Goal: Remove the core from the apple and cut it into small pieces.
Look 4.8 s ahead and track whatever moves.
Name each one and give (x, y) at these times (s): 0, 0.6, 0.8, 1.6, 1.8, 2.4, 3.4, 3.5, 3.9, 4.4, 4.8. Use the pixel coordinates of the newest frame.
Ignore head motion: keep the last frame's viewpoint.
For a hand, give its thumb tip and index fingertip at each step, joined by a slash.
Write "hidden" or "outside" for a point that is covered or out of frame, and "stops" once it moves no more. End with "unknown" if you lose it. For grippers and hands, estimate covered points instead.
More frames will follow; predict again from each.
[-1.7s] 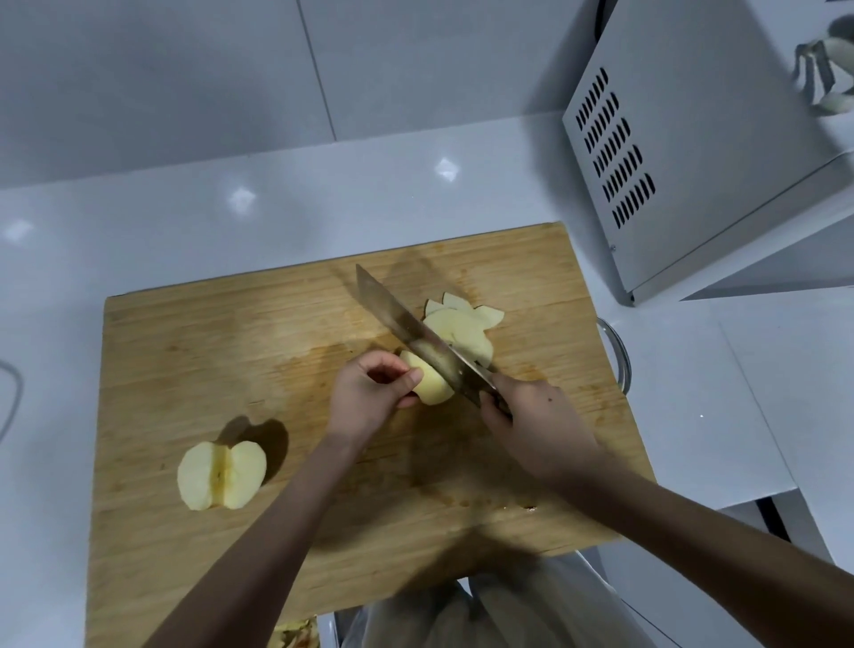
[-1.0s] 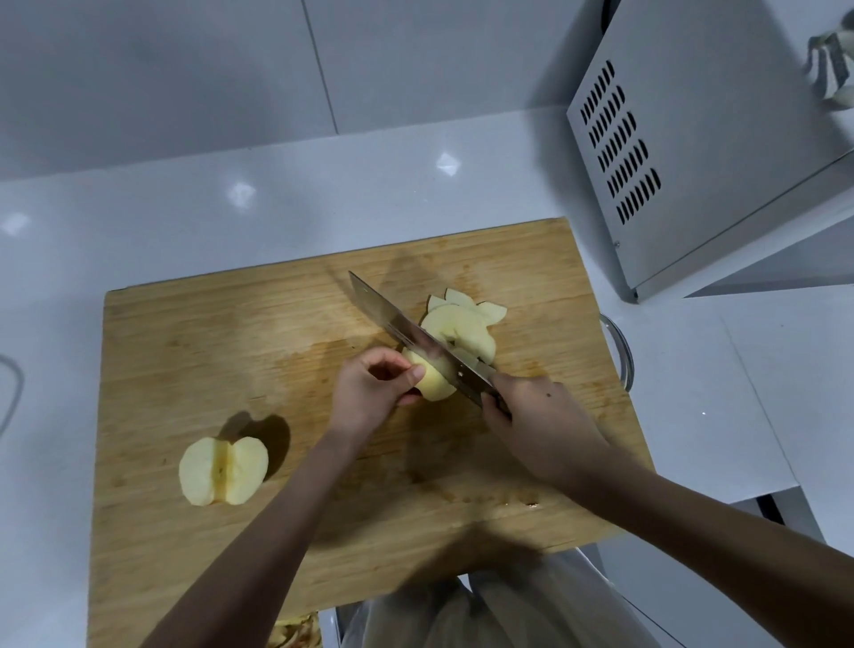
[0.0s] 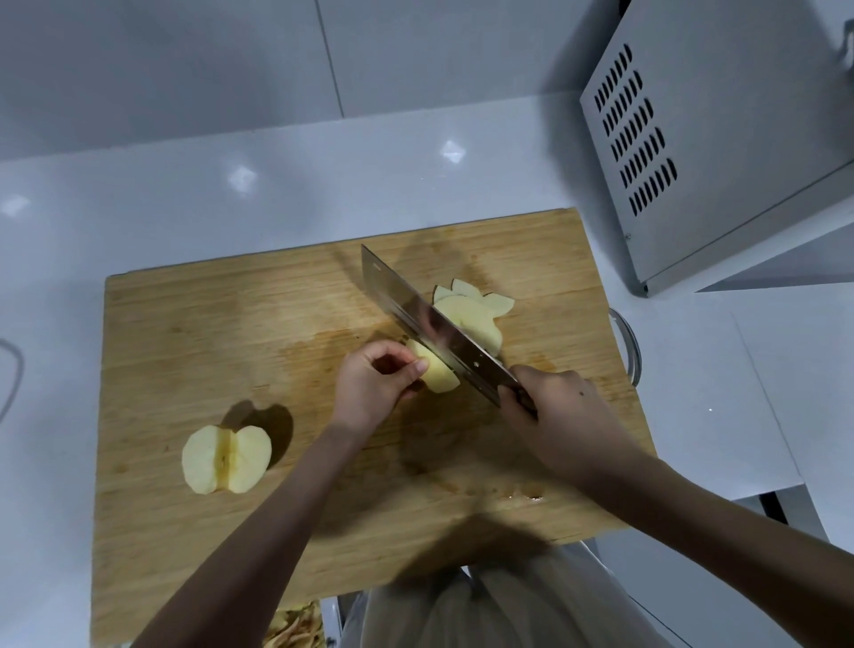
cleaver with wooden handle: (440, 333) (432, 334) (434, 337) (432, 340) (426, 337) (436, 339) (426, 331) (425, 332) (423, 339) stops
right hand: (498, 377)/(497, 387) (491, 379)/(492, 391) (494, 382)/(499, 397) (483, 377)/(488, 391) (472, 376)/(474, 382) (492, 381)/(493, 393) (482, 377)/(481, 379) (482, 378)/(482, 381) (471, 378)/(475, 384) (482, 381)/(482, 385) (471, 381)/(473, 385)

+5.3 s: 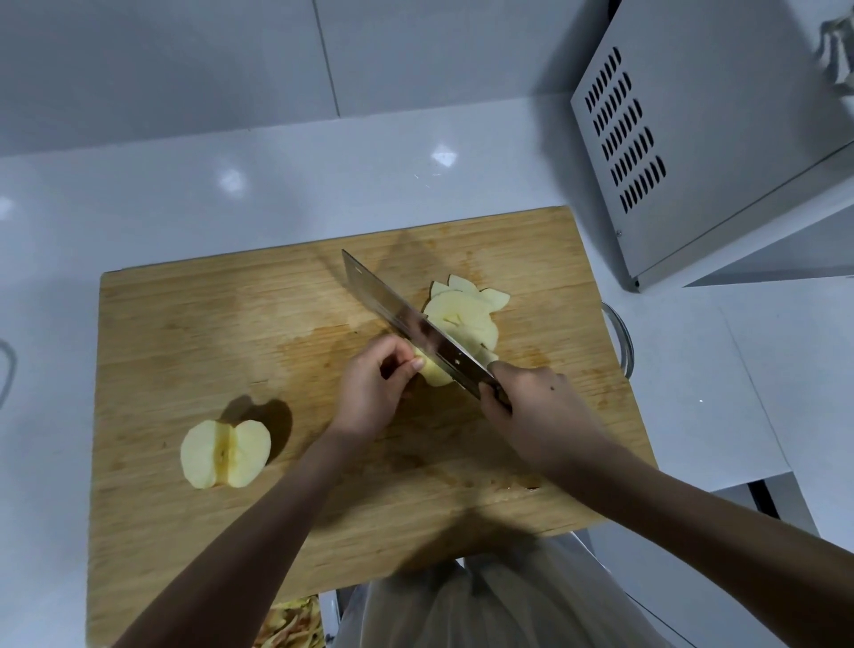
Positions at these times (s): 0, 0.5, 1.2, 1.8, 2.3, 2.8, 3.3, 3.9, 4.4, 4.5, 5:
cleaver with wooden handle: (423, 331) (424, 323) (410, 332) (417, 331) (409, 330) (413, 333) (400, 332) (432, 331) (439, 345) (441, 348) (457, 355)
left hand: (419, 361)/(413, 364) (420, 361)/(413, 365) (419, 362)/(411, 370) (417, 365)/(413, 369) (417, 363)/(412, 371) (417, 365)/(413, 368) (417, 363)/(413, 368) (415, 360)/(409, 360) (524, 378)/(514, 349) (514, 391)/(504, 357) (508, 380)/(512, 364)
right hand: (478, 375)/(479, 381) (475, 369)/(474, 376) (459, 370)/(464, 385) (473, 373)/(473, 381) (458, 369)/(466, 386) (466, 379)/(467, 386) (452, 377)/(459, 390) (498, 391)/(510, 374) (515, 412)/(519, 375) (515, 415)/(521, 379) (526, 421)/(540, 388)

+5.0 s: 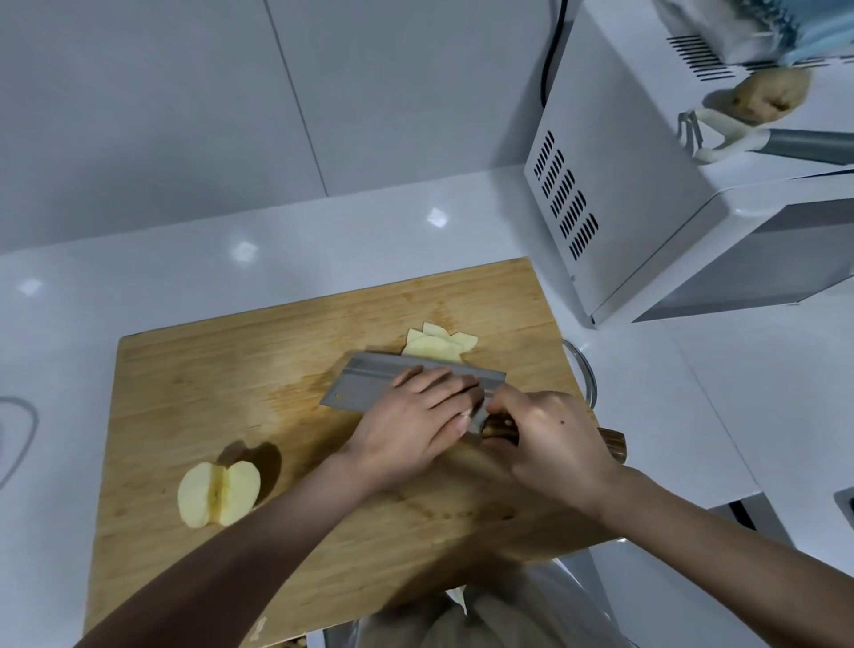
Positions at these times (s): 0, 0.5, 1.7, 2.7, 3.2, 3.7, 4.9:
cleaver with wooden handle: (423, 389) (429, 388) (463, 388) (490, 358) (436, 304) (308, 409) (310, 427)
peeled apple half: (219, 493) (219, 493) (219, 493) (219, 493) (219, 493) (219, 493) (289, 499)
left hand: (467, 408)/(476, 396) (483, 432)/(467, 372) (439, 379)/(422, 376) (436, 361)/(433, 349) (313, 379)/(304, 362) (226, 490)/(202, 474) (326, 508)/(302, 449)
right hand: (488, 447)/(496, 414) (497, 448)/(502, 412) (563, 439)/(535, 402) (552, 416)/(557, 382) (485, 347)/(494, 336) (362, 438)/(388, 454) (360, 466)/(366, 473)

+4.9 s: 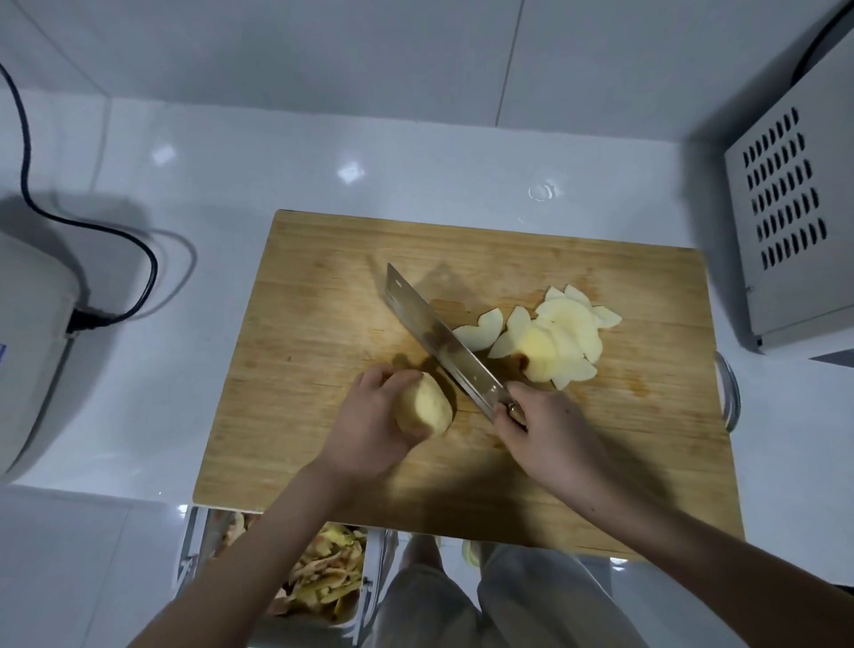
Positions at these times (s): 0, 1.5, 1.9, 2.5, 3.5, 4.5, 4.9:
cleaver with wooden handle: (448, 347) (442, 371) (430, 366) (437, 372) (435, 360) (446, 366) (430, 376)
peeled apple half: (418, 406) (440, 391) stops
left hand: (432, 429)/(421, 367) (444, 413)/(448, 385) stops
right hand: (489, 402)/(489, 410) (511, 393)/(517, 408) (496, 381)/(497, 388) (509, 397)/(515, 405) (497, 384)/(506, 395) (513, 397)/(523, 411) (503, 400)/(507, 410)

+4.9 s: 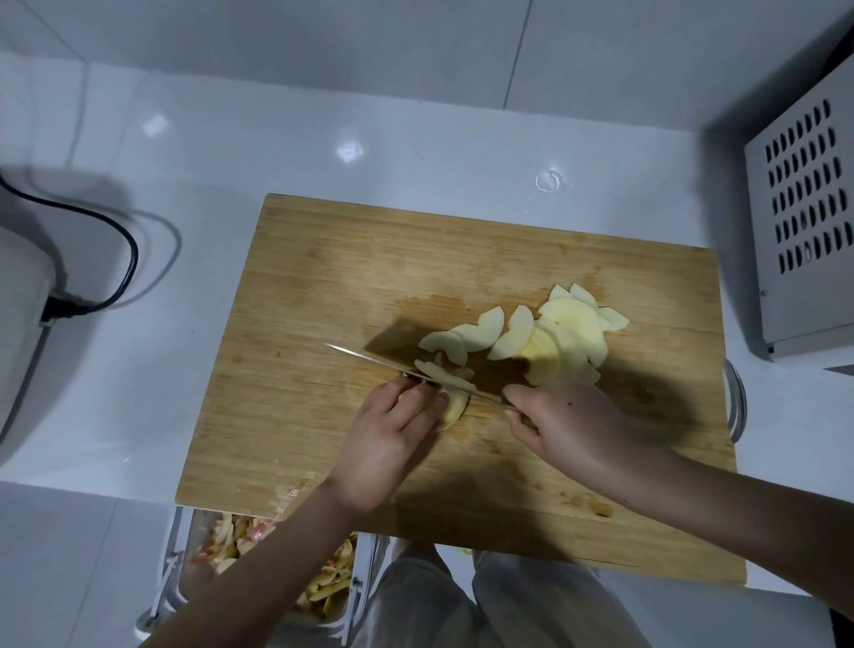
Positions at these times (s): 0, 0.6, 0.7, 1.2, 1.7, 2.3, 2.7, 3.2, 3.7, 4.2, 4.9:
cleaver with wooden handle: (427, 378) (454, 349) (454, 364) (441, 385) (443, 376) (442, 384) (424, 383) (439, 384) (418, 375) (428, 386) (428, 384)
right hand: (503, 407)/(507, 416) (514, 392)/(515, 404) (522, 410)/(533, 430) (521, 417)/(526, 430) (515, 413)/(531, 434) (521, 415)/(531, 433) (493, 409)/(505, 424) (515, 423)/(528, 441) (483, 404)/(493, 419) (508, 416)/(515, 431) (506, 421)/(518, 439)

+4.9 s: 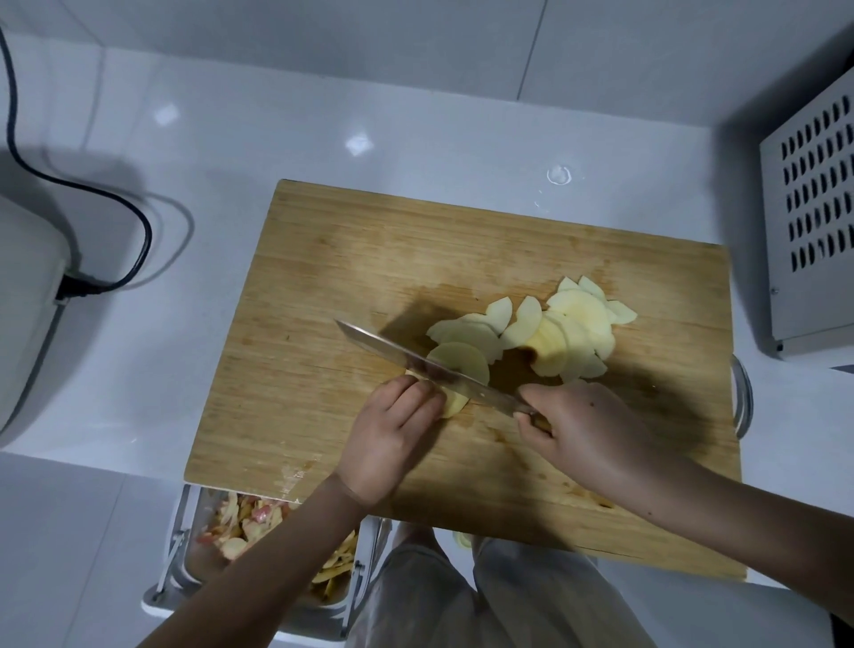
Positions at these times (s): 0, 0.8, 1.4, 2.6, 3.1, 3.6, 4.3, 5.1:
cleaver with wooden handle: (435, 370) (440, 366) (428, 362) (437, 370) (419, 364) (435, 368) (414, 370) (427, 372)
left hand: (440, 416)/(442, 389) (436, 419)/(442, 393) (438, 417)/(441, 392) (437, 414)/(436, 395) (435, 413)/(435, 397) (434, 411)/(432, 398) (422, 398)/(418, 396) (423, 398)/(416, 400)
right hand: (512, 408)/(523, 426) (507, 405)/(512, 422) (486, 397)/(489, 408) (505, 408)/(503, 418) (478, 399)/(480, 403) (501, 409)/(510, 424) (473, 406)/(477, 415) (496, 415)/(508, 434)

